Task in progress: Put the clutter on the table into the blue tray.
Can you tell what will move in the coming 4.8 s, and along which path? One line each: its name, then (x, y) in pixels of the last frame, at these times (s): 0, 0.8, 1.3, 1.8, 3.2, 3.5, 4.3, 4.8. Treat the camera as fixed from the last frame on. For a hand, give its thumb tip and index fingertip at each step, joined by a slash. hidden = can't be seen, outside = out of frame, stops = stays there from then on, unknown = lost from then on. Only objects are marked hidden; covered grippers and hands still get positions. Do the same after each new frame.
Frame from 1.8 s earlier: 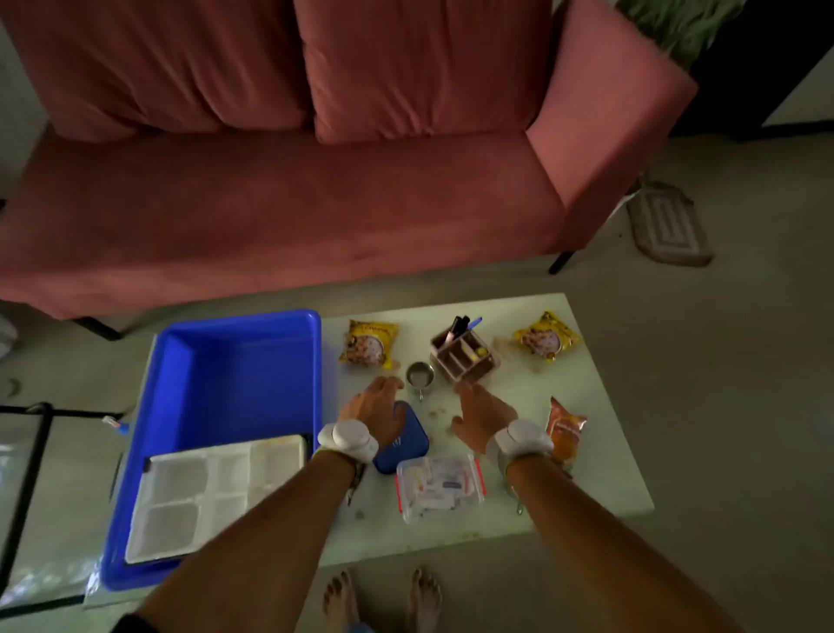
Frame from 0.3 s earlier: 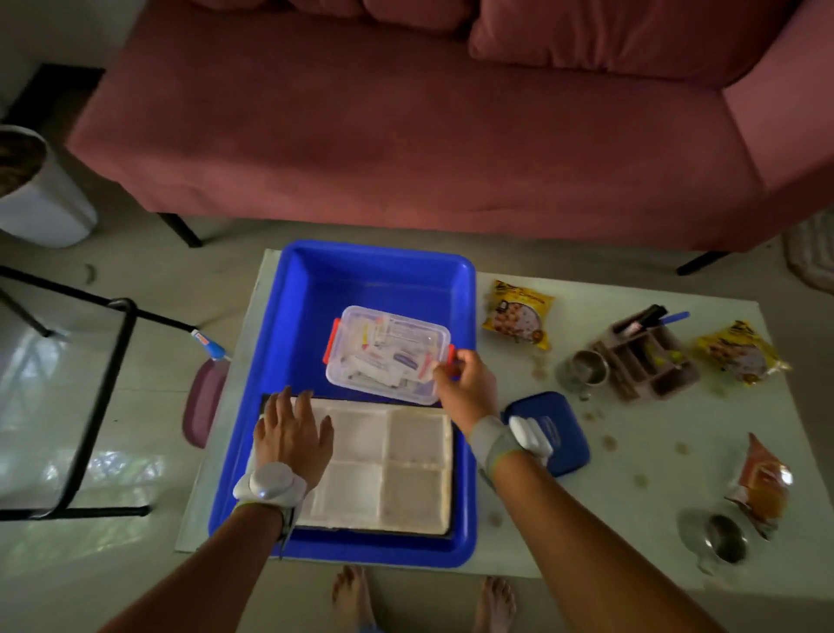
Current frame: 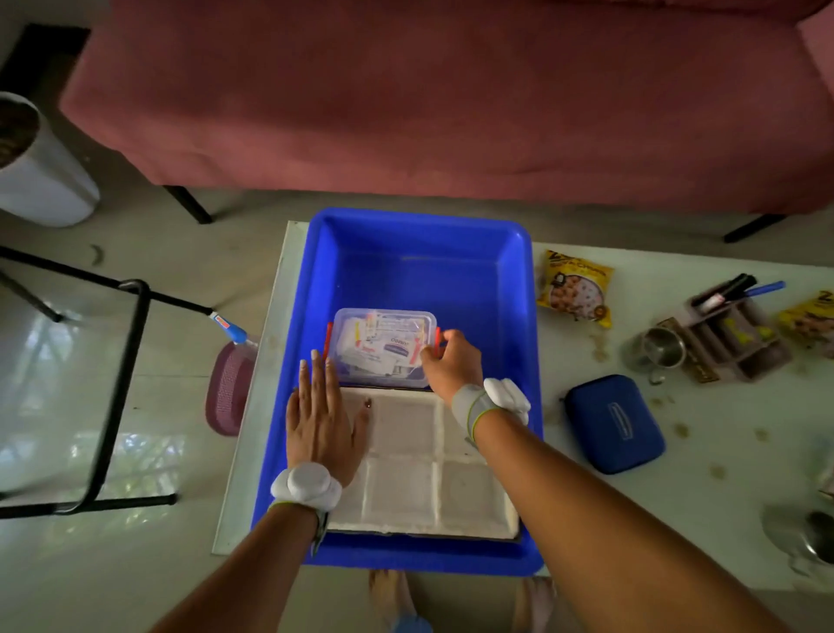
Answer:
clear plastic box with red clips: (382, 347) (363, 349) (363, 349) (363, 349) (363, 349) (363, 349) (363, 349) hidden
brown desk organizer with pens: (732, 335) (732, 335) (737, 332) (762, 302) (469, 351) (475, 360) stops
dark blue lunch box: (614, 423) (614, 423) (614, 423) (614, 423) (614, 423) (614, 423) (607, 375) (346, 339)
left hand: (363, 401)/(325, 363) (489, 398)/(456, 363) (581, 396)/(554, 355) (618, 396)/(570, 345) (447, 400)/(416, 350) (456, 408)/(426, 358) (517, 429)/(485, 379) (312, 402)/(268, 368)
right hand: (427, 342)/(438, 343) (520, 370)/(516, 338) (719, 383)/(722, 362) (734, 350)/(729, 332) (506, 396)/(498, 392) (517, 400)/(515, 369) (566, 417)/(626, 346) (353, 388)/(334, 301)

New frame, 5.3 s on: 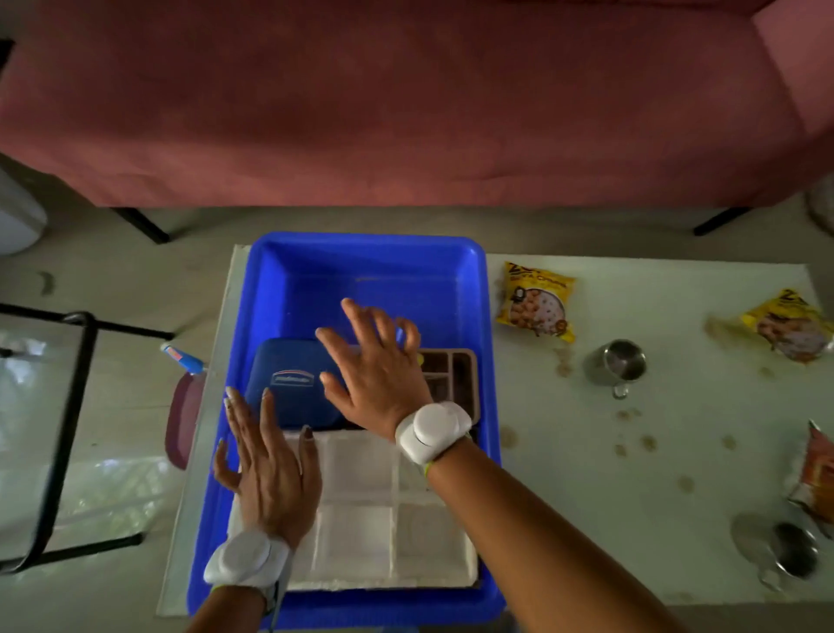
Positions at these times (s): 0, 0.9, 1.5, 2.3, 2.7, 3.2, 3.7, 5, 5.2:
yellow soya chunks packet: (537, 301) (534, 301) (642, 317) (709, 336) (717, 354) (698, 351) (419, 268) (302, 298) (302, 302)
yellow soya chunks packet: (790, 326) (790, 326) (790, 326) (760, 336) (757, 390) (744, 385) (472, 293) (433, 290) (431, 303)
orange snack packet: (817, 475) (817, 475) (817, 475) (817, 475) (817, 475) outside (539, 313) (370, 308) (371, 308)
left hand: (313, 430)/(280, 390) (545, 348)/(526, 322) (659, 301)/(638, 311) (729, 332)/(746, 342) (766, 383)/(767, 378) (750, 377)/(749, 375) (462, 281)/(467, 297) (343, 318)/(338, 281) (353, 323)/(346, 292)
right hand: (341, 368)/(342, 323) (569, 312)/(573, 290) (683, 331)/(693, 311) (788, 363)/(806, 344) (825, 430)/outside outside (522, 317)/(529, 276) (364, 286)/(404, 287) (380, 288)/(394, 305)

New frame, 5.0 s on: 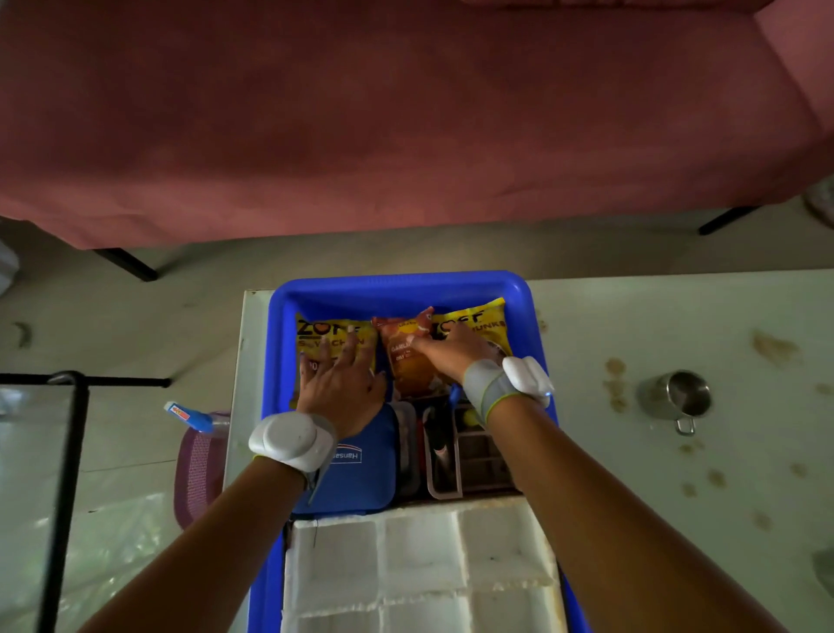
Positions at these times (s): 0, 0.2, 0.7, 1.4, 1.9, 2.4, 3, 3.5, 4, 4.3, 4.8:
clear plastic box with red clips: (401, 448) (401, 448) (401, 448) (401, 448) (401, 448) (401, 448) (401, 448) (401, 448) (401, 448) (401, 448) (410, 467)
brown desk organizer with pens: (467, 453) (467, 453) (467, 453) (467, 453) (467, 453) (467, 453) (467, 453) (467, 453) (467, 453) (467, 453) (499, 454)
dark blue lunch box: (345, 461) (345, 461) (345, 461) (345, 461) (345, 461) (345, 461) (345, 461) (345, 461) (345, 461) (345, 461) (334, 480)
yellow soya chunks packet: (336, 350) (336, 354) (338, 359) (338, 359) (338, 359) (338, 359) (338, 359) (338, 359) (338, 359) (338, 359) (333, 372)
yellow soya chunks packet: (477, 329) (475, 343) (475, 343) (475, 343) (475, 343) (475, 343) (475, 343) (475, 343) (475, 343) (475, 343) (488, 354)
small steel cup: (685, 394) (685, 394) (685, 394) (690, 399) (731, 554) outside outside outside (512, 629) (504, 625) outside
small steel cup: outside outside outside outside (815, 549) (595, 548) (504, 545) (499, 537) (508, 541) (508, 540) (536, 572)
large blue plastic tray: (410, 489) (410, 489) (410, 489) (410, 489) (410, 489) (410, 489) (410, 489) (410, 489) (410, 489) (410, 489) (429, 517)
left hand: (386, 372)/(375, 328) (398, 376)/(384, 339) (594, 412)/(600, 386) (690, 426)/(714, 397) (740, 590)/(763, 535) outside/(553, 626) outside/(532, 602) outside/(516, 579) outside/(505, 575) (348, 565)/(285, 537) (248, 559)/(236, 548)
right hand: (409, 335)/(446, 328) (426, 335)/(438, 350) (613, 390)/(600, 363) (810, 550)/(822, 523) (788, 536)/(793, 528) (571, 585)/(564, 521) (488, 564)/(490, 508) (511, 545)/(497, 501) (538, 567)/(525, 527) (564, 531)/(574, 496) (602, 523)/(592, 557)

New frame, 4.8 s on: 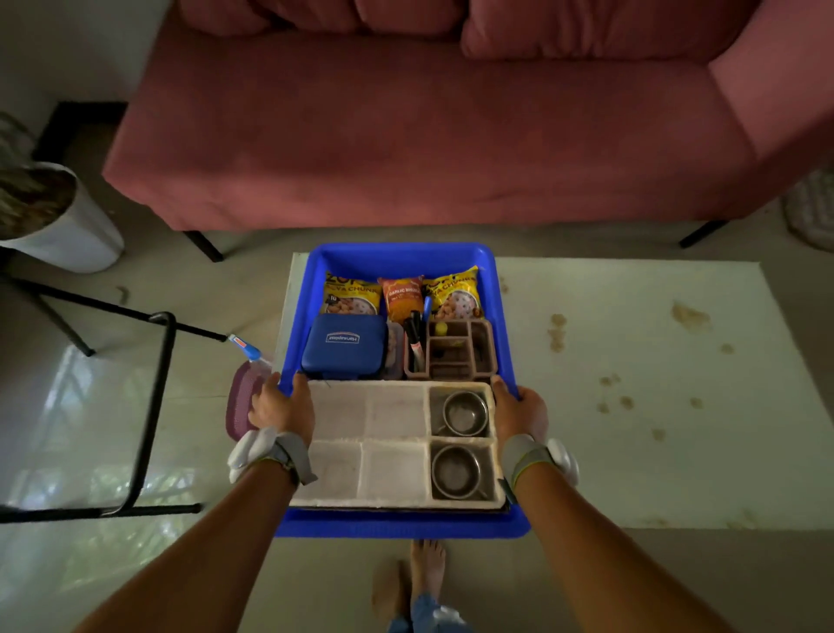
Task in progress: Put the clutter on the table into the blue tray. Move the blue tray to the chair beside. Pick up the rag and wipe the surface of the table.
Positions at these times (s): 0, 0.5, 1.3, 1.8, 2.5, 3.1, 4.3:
clear plastic box with red clips: (392, 350) (225, 250) outside outside hidden hidden hidden
brown desk organizer with pens: (450, 348) (324, 236) outside outside outside outside hidden
dark blue lunch box: (345, 345) (143, 248) outside outside outside outside hidden
yellow soya chunks packet: (351, 298) (169, 167) outside outside outside outside hidden
yellow soya chunks packet: (453, 296) (344, 151) outside outside outside outside hidden
orange snack packet: (403, 298) (263, 164) outside outside outside outside hidden
small steel cup: (456, 471) (337, 432) outside outside outside outside hidden
small steel cup: (464, 414) (354, 338) outside outside outside outside hidden
large blue plastic tray: (401, 380) (249, 296) outside outside outside stops
reddish-brown rag: hidden hidden hidden hidden (245, 425) (245, 425) (266, 418)
left hand: (295, 374)/(287, 378) (20, 318)/(16, 308) outside outside outside outside/(28, 295) (239, 427)/(242, 413)
right hand: (500, 376)/(495, 400) (399, 251)/(407, 296) outside outside outside (127, 335)/(151, 327) (260, 421)/(270, 429)

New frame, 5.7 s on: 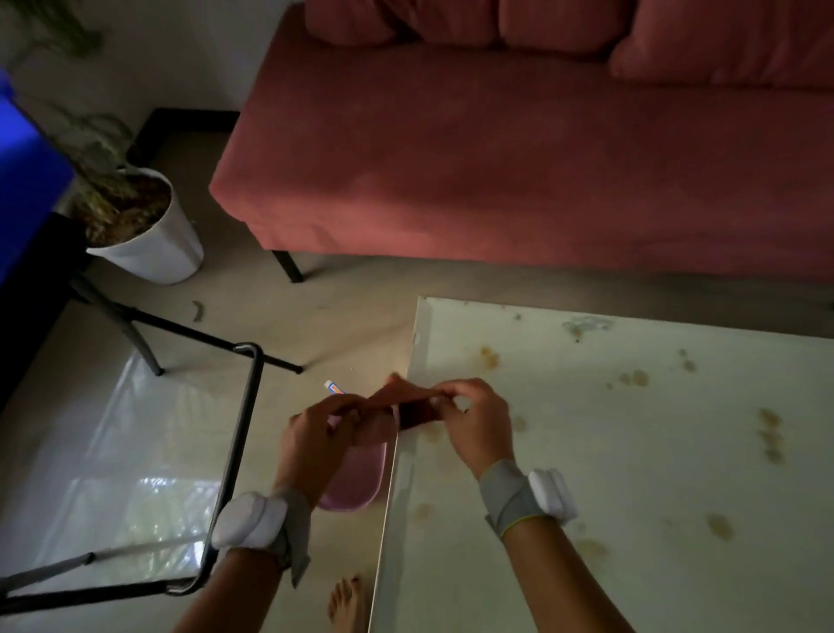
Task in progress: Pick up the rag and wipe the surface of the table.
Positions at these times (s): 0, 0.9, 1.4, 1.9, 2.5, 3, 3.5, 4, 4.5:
reddish-brown rag: (395, 407) (490, 361) (464, 323) (455, 437) (564, 349) (608, 430) (605, 344) (619, 465) (665, 394)
left hand: (354, 413)/(367, 402) (434, 361)/(426, 349) (404, 340)/(388, 324) (412, 382)/(393, 360) (473, 393)/(450, 360) (560, 414)/(526, 379) (557, 420)/(528, 384) (571, 427)/(539, 392) (664, 431)/(626, 393)
right hand: (432, 397)/(430, 392) (471, 372)/(485, 348) (436, 322)/(451, 297) (420, 449)/(424, 409) (537, 345)/(560, 328) (578, 429)/(597, 402) (583, 345)/(595, 320) (589, 475)/(590, 435) (637, 395)/(641, 364)

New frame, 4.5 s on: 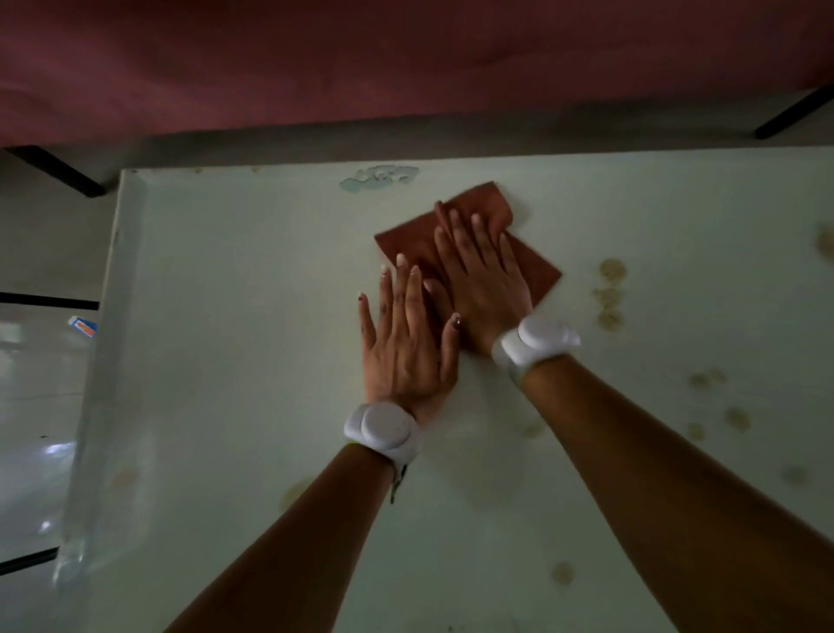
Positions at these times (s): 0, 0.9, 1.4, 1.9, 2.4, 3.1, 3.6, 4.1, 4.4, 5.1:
reddish-brown rag: (467, 261) (620, 370) (633, 202) (677, 390) (706, 242) (811, 288) outside outside outside outside
left hand: (448, 315)/(408, 269) (567, 311)/(518, 266) (568, 311)/(524, 262) (580, 317)/(535, 267) (729, 281)/(676, 234) (712, 288)/(671, 238) outside/(790, 251) outside/(799, 243) outside/(803, 244) outside
right hand: (436, 270)/(451, 225) (581, 373)/(600, 325) (607, 203)/(634, 166) (641, 403)/(659, 347) (683, 250)/(684, 207) (772, 278)/(811, 250) outside outside outside outside

